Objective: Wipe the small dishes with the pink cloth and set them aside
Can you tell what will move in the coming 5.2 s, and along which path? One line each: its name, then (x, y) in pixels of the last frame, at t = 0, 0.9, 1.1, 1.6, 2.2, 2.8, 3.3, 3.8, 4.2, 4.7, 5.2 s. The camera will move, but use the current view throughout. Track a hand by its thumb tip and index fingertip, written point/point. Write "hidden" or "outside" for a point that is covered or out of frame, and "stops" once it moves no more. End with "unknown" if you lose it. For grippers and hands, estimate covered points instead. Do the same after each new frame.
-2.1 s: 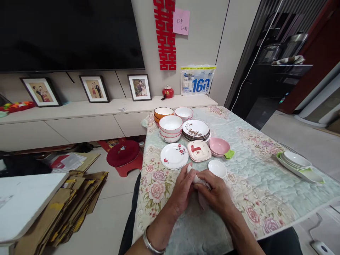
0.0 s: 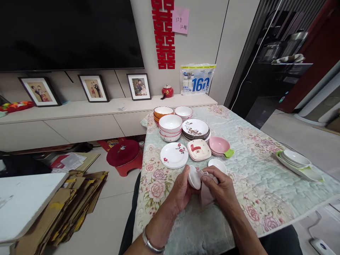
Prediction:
pink cloth: (206, 191) (205, 195) (205, 195) (209, 191) (202, 195) (200, 194) (200, 194) (207, 188) stops
left hand: (188, 165)/(199, 171) (195, 172)/(202, 175) (197, 172)/(203, 174) (197, 170)/(199, 172) (203, 182)/(202, 178) (200, 185)/(203, 181) (202, 185)/(204, 181) (206, 182)/(201, 175) (205, 181)/(202, 179) stops
right hand: (203, 176)/(201, 174) (198, 183)/(196, 184) (201, 177)/(196, 175) (206, 175)/(201, 173) (202, 177)/(195, 171) (198, 179)/(193, 175) (198, 179)/(192, 177) (207, 170)/(203, 167) (207, 172)/(202, 167) (211, 171)/(206, 164) (209, 171)/(204, 166)

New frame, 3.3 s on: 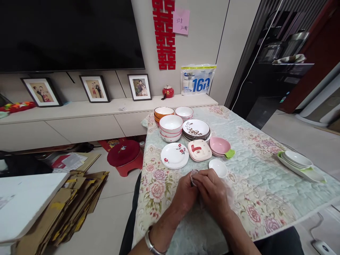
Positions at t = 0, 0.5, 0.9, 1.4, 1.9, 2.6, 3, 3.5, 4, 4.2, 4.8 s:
pink cloth: (200, 194) (207, 189) (206, 188) (206, 189) (206, 190) (201, 193) (207, 191) (205, 192) (207, 190) (202, 195) (204, 194)
left hand: (202, 185)/(204, 182) (207, 182)/(202, 175) (206, 182)/(203, 180) (206, 183)/(202, 180) (205, 182)/(202, 179) (203, 178)/(201, 178) (204, 181)/(202, 178) (203, 177)/(203, 176) (202, 177)/(204, 176) (204, 180)/(204, 178) (200, 185)/(197, 183)
right hand: (199, 179)/(192, 177) (208, 170)/(203, 167) (207, 172)/(203, 167) (212, 172)/(206, 165) (210, 171)/(205, 166) (205, 178)/(198, 171) (210, 172)/(203, 165) (206, 175)/(202, 170) (210, 172)/(206, 167) (204, 175)/(198, 169) (205, 173)/(201, 169)

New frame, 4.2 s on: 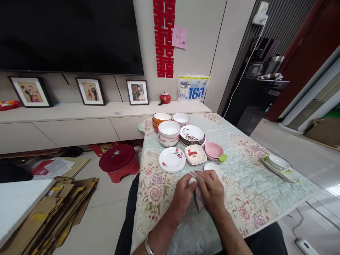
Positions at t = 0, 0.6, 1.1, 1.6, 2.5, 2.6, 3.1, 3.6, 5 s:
left hand: (200, 182)/(200, 180) (197, 186)/(194, 185) (194, 182)/(190, 185) (195, 184)/(193, 178) (198, 189)/(198, 184) (197, 187)/(196, 184) (193, 185)/(191, 183) (194, 184)/(190, 184) (191, 184)/(190, 184)
right hand: (200, 177)/(195, 172) (201, 176)/(197, 172) (197, 181)/(193, 178) (201, 175)/(197, 173) (202, 176)/(198, 173) (203, 175)/(198, 171) (200, 176)/(197, 173) (198, 179)/(195, 178) (200, 180)/(197, 179)

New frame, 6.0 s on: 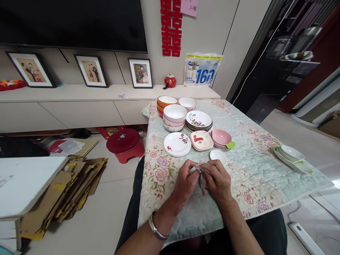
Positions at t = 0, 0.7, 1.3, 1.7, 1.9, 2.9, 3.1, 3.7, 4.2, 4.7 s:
small white dish: (194, 169) (201, 170) (200, 170) (197, 168) (198, 167) (200, 167) (201, 168) (204, 171) (197, 167) (195, 165)
pink cloth: (203, 181) (205, 182) (208, 181) (203, 181) (207, 182) (208, 184) (209, 186) (211, 186) (207, 185) (207, 185)
left hand: (200, 170)/(199, 170) (201, 168)/(202, 173) (198, 166)/(195, 169) (203, 169)/(202, 172) (197, 164)/(196, 166) (195, 162)/(194, 162) (196, 161)/(197, 160) (207, 173)/(200, 166) (201, 171)/(194, 166) (198, 167)/(192, 163)
right hand: (205, 168)/(200, 165) (206, 166)/(204, 165) (208, 162)/(206, 162) (205, 166)/(202, 163) (208, 164)/(205, 160) (209, 167)/(206, 163) (208, 171)/(208, 166) (212, 166)/(212, 162) (207, 167)/(207, 166) (205, 168)/(204, 168)

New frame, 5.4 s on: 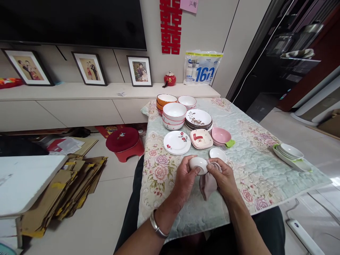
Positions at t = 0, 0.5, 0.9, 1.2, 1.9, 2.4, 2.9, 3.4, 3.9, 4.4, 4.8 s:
small white dish: (199, 166) (197, 166) (192, 167) (192, 169) (193, 168) (192, 168) (192, 168) (191, 169) (191, 166) (185, 163) (186, 163)
pink cloth: (208, 183) (207, 185) (205, 181) (199, 186) (194, 185) (195, 185) (196, 187) (195, 185) (193, 188) (193, 186) (198, 184)
left hand: (202, 167)/(197, 158) (194, 160)/(194, 154) (187, 154)/(197, 156) (191, 156)/(197, 160) (191, 156)/(199, 158) (189, 155)/(197, 157) (188, 155)/(198, 159) (190, 156)/(197, 158) (188, 157)/(195, 157) (176, 150)/(185, 149) (176, 150)/(187, 150)
right hand: (207, 165)/(206, 164) (206, 169)/(204, 169) (207, 168)/(207, 165) (196, 168)/(188, 166) (194, 168)/(190, 171) (194, 172)/(195, 176) (192, 174)/(189, 178) (197, 164)/(196, 166) (190, 174)/(188, 180) (192, 178)/(187, 176) (201, 163)/(197, 170)

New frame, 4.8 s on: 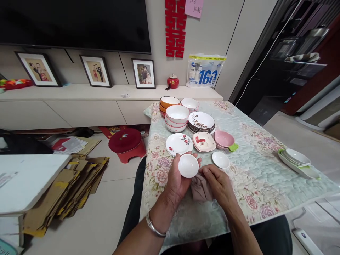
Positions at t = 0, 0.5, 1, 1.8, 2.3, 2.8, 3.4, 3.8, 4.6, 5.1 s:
small white dish: (189, 166) (187, 164) (194, 178) (198, 168) (197, 171) (197, 172) hidden hidden (197, 167) (196, 165)
pink cloth: (201, 188) (198, 184) (202, 193) (202, 184) (204, 182) (202, 181) (202, 181) (202, 182) (200, 178) (200, 177)
left hand: (179, 153)/(190, 153) (178, 152)/(187, 152) (192, 157)/(202, 165) unknown
right hand: (204, 167)/(199, 174) (194, 183)/(192, 178) (199, 171)/(193, 166) (200, 162)/(206, 161) (206, 165)/(201, 161) (200, 168)/(198, 163) (203, 166)/(201, 166) (204, 169)/(201, 169) (203, 168)/(200, 167) (203, 165)/(200, 168)

